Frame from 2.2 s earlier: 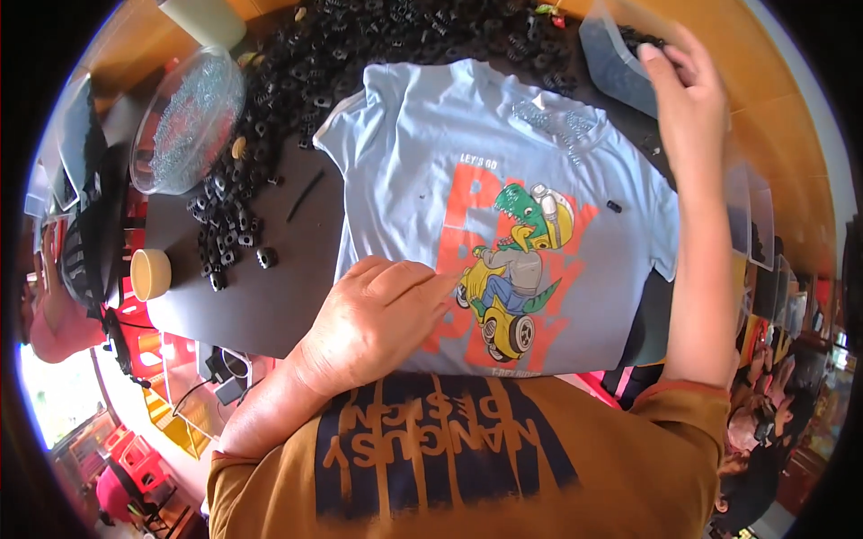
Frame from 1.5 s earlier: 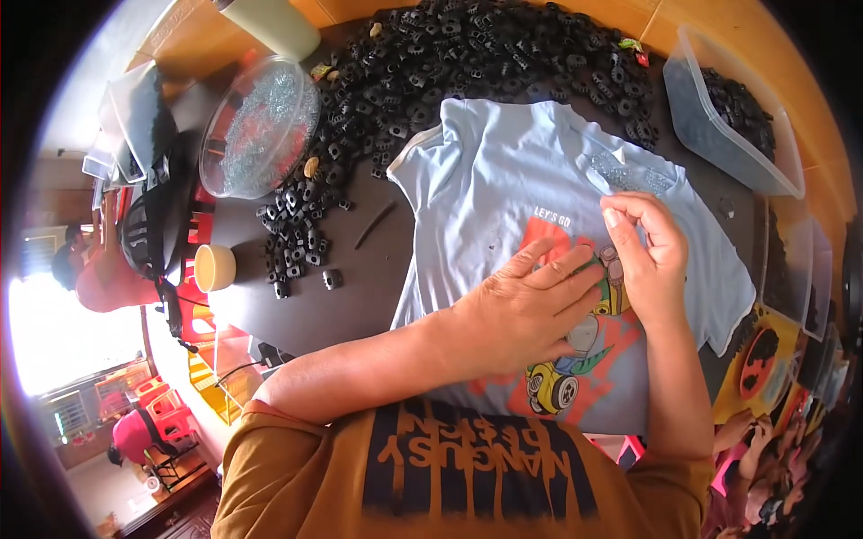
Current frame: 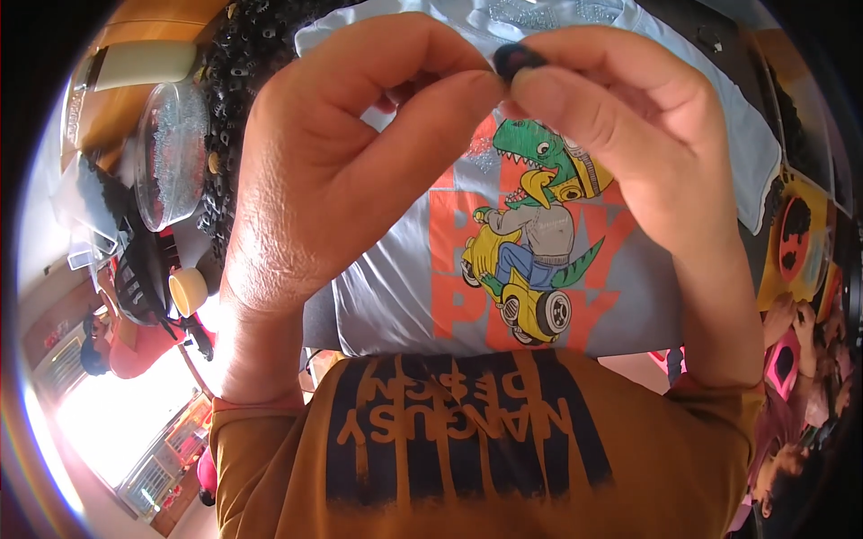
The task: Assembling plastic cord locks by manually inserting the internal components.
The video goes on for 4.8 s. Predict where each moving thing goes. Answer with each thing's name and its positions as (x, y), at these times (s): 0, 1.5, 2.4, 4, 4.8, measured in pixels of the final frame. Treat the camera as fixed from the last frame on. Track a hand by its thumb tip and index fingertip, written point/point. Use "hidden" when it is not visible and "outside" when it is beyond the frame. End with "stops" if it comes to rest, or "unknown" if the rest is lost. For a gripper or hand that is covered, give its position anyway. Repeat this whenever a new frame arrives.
black cord lock plunger: (516, 62) (493, 164) (516, 162) (484, 197) (484, 206)
small metal spring: hidden (480, 161) (514, 162) (480, 196) hidden
left hand: (454, 96)/(458, 76) (423, 168)/(451, 137) (296, 189)/(289, 168) (422, 230)/(435, 182) (419, 217)/(447, 179)
right hand: (547, 94)/(515, 58) (515, 195)/(491, 156) (523, 188)/(502, 158) (503, 230)/(478, 196) (503, 250)/(480, 205)

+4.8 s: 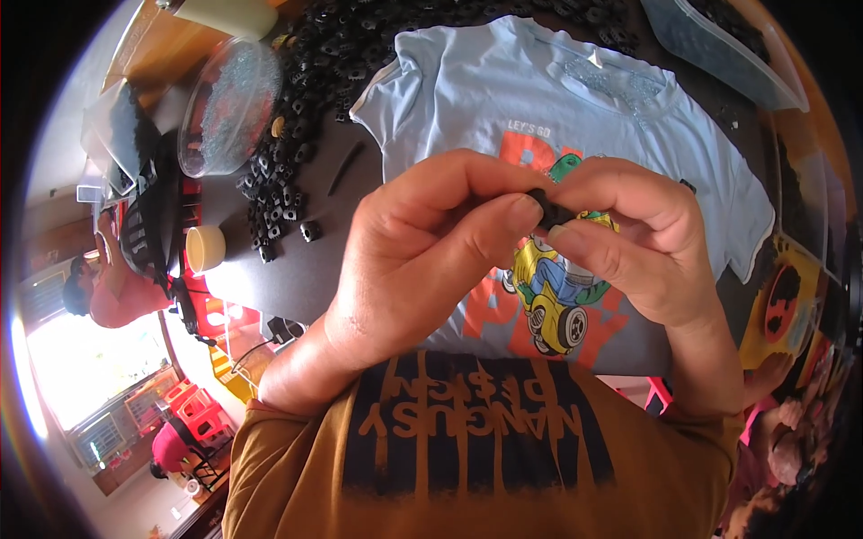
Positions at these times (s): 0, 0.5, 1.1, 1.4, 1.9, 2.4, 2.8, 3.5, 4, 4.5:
light blue dinosaur T-shirt: (553, 195) (553, 195) (553, 195) (553, 195) (553, 195) (553, 195) (553, 195) (563, 214) (556, 231) (561, 234)
black cord lock plunger: (558, 216) (553, 198) (557, 193) (562, 166) hidden hidden hidden hidden hidden hidden
black cord lock housing: (537, 202) (531, 192) (544, 188) (554, 162) hidden hidden hidden hidden hidden hidden
left hand: (524, 208)/(538, 188) (511, 206)/(516, 186) (529, 212)/(544, 154) (541, 190)/(556, 132) (489, 261)/(504, 226) (456, 228)/(473, 197) (470, 119)/(482, 95) (511, 42)/(510, 31) (474, 106)/(483, 94) (513, 88)/(516, 66)
right hand: (566, 252)/(555, 214) (556, 227)/(551, 199) (575, 215)/(555, 215) (571, 188)/(557, 167) unknown

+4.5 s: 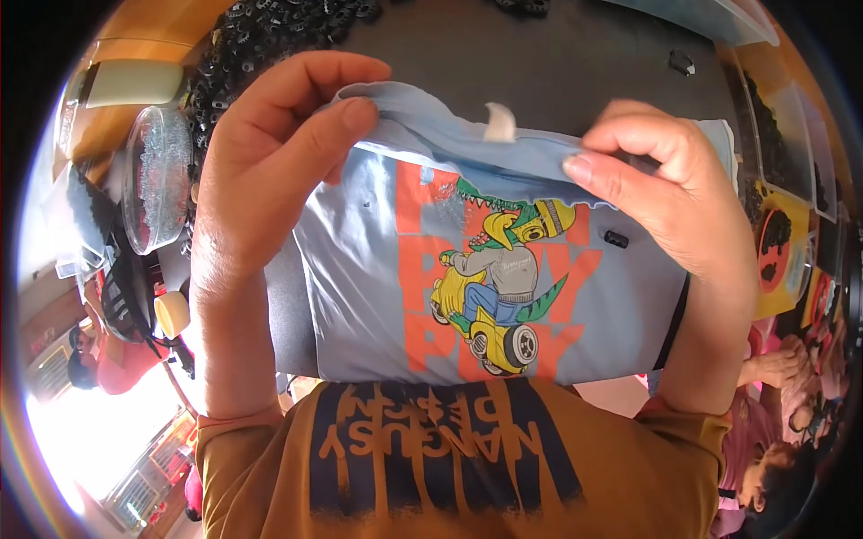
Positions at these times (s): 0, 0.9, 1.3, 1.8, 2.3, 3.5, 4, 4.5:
bunch of small metal springs: (517, 49) (517, 49) (517, 49) (517, 49) (517, 49) (518, 126) (468, 201) (455, 217)
left hand: (369, 112)/(380, 77) (424, 179)/(433, 166) (443, 163)/(432, 159) (477, 161)/(474, 147) (478, 169)/(466, 119) (503, 143)/(501, 124) (443, 213)/(474, 174) (423, 150)/(439, 133)
right hand: (580, 178)/(581, 163) (564, 112)/(564, 95) (561, 109)/(561, 100) (591, 105)/(561, 95) (556, 148)/(532, 79) (559, 161)/(546, 68) (555, 163)/(544, 69) (567, 140)/(565, 32)

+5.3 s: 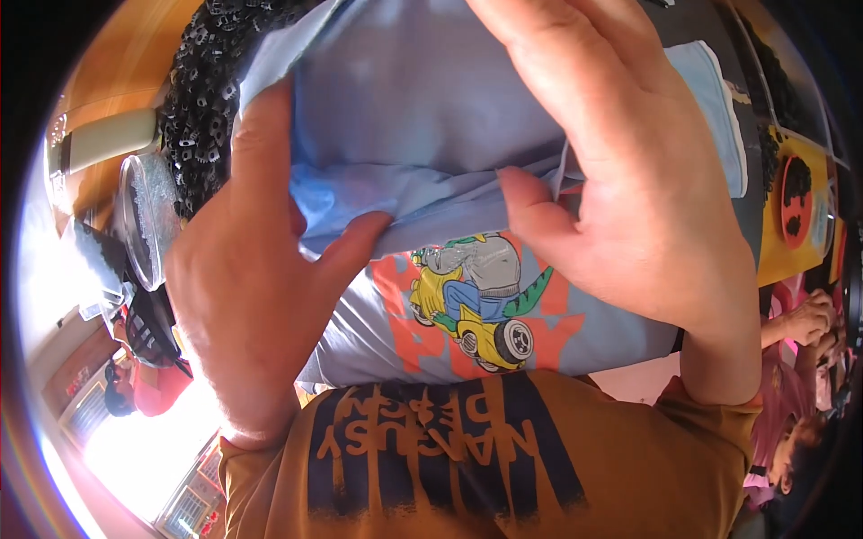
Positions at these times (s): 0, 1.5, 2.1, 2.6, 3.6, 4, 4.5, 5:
light blue dinosaur T-shirt: (479, 222) (464, 212) (464, 206) (464, 202) (478, 197) (476, 199) (450, 199) (450, 199)
left hand: (351, 230)/(274, 94) (305, 74)/(303, 24) (320, 143)/(310, 94) (324, 133)/(306, 89) (396, 111)/(390, 50) (397, 127)/(386, 56) (408, 126)/(388, 60) (425, 118)/(399, 54)
right hand: (563, 181)/outside (621, 37)/(607, 29) (580, 28)/(581, 14) (509, 83)/(490, 21) (631, 140)/(624, 86) (617, 159)/(619, 98) (622, 158)/(608, 106) (636, 156)/(629, 97)

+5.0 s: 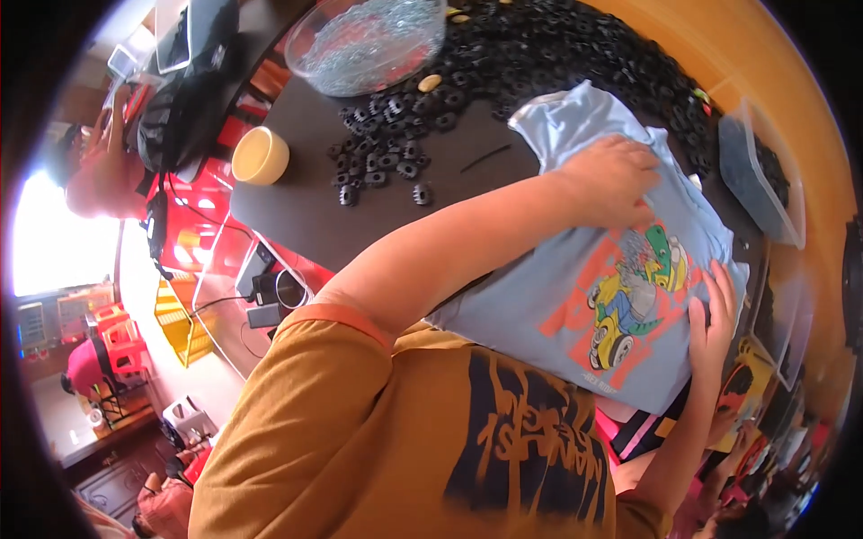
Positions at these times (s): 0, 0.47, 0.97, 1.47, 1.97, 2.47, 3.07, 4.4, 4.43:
black cord lock plunger: (422, 194) (422, 194) (487, 206) (569, 226) (696, 216) (688, 207) hidden (675, 238) (675, 240)
left hand: (648, 216)/(656, 178) (472, 245)/(488, 216) (418, 197)/(423, 166) (552, 240)/(562, 212) (634, 236)/(631, 216) (608, 235)/(625, 230) (602, 232)/(630, 220) (674, 226)/(677, 211) (675, 226)/(678, 212)
right hand: (696, 300)/(707, 274) (703, 301)/(710, 276) (711, 296)/(716, 274) (622, 270)/(637, 225) (693, 230)/(688, 210) (684, 221)/(683, 203) (704, 211)/(696, 201) (665, 256)/(672, 229) (663, 257)/(671, 231)

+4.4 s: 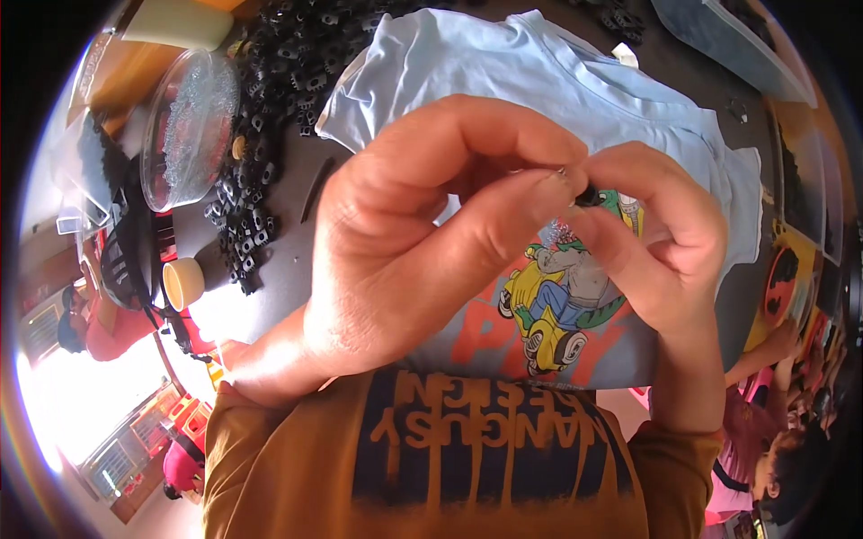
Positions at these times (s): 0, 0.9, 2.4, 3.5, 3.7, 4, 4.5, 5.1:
black cord lock plunger: (588, 195) (593, 201) (584, 180) (573, 200) (570, 215) (570, 228) (560, 224) (565, 209)
black cord lock housing: hidden hidden hidden (441, 184) (520, 202) (549, 220) (544, 221) (549, 199)
small metal spring: (562, 175) (598, 198) (588, 180) (574, 200) (566, 215) hidden hidden hidden
left hand: (545, 202)/(558, 159) (456, 239)/(480, 170) (297, 136)/(289, 119) (411, 175)/(427, 159) (486, 198)/(513, 174) (515, 220)/(548, 193) (494, 219)/(537, 197) (518, 206)/(546, 171)
right hand: (583, 225)/(579, 178) (594, 224)/(588, 187) (587, 199)/(582, 167) (580, 234)/(566, 188) (574, 250)/(569, 200) (565, 270)/(567, 216) (551, 264)/(558, 217) (563, 248)/(568, 212)

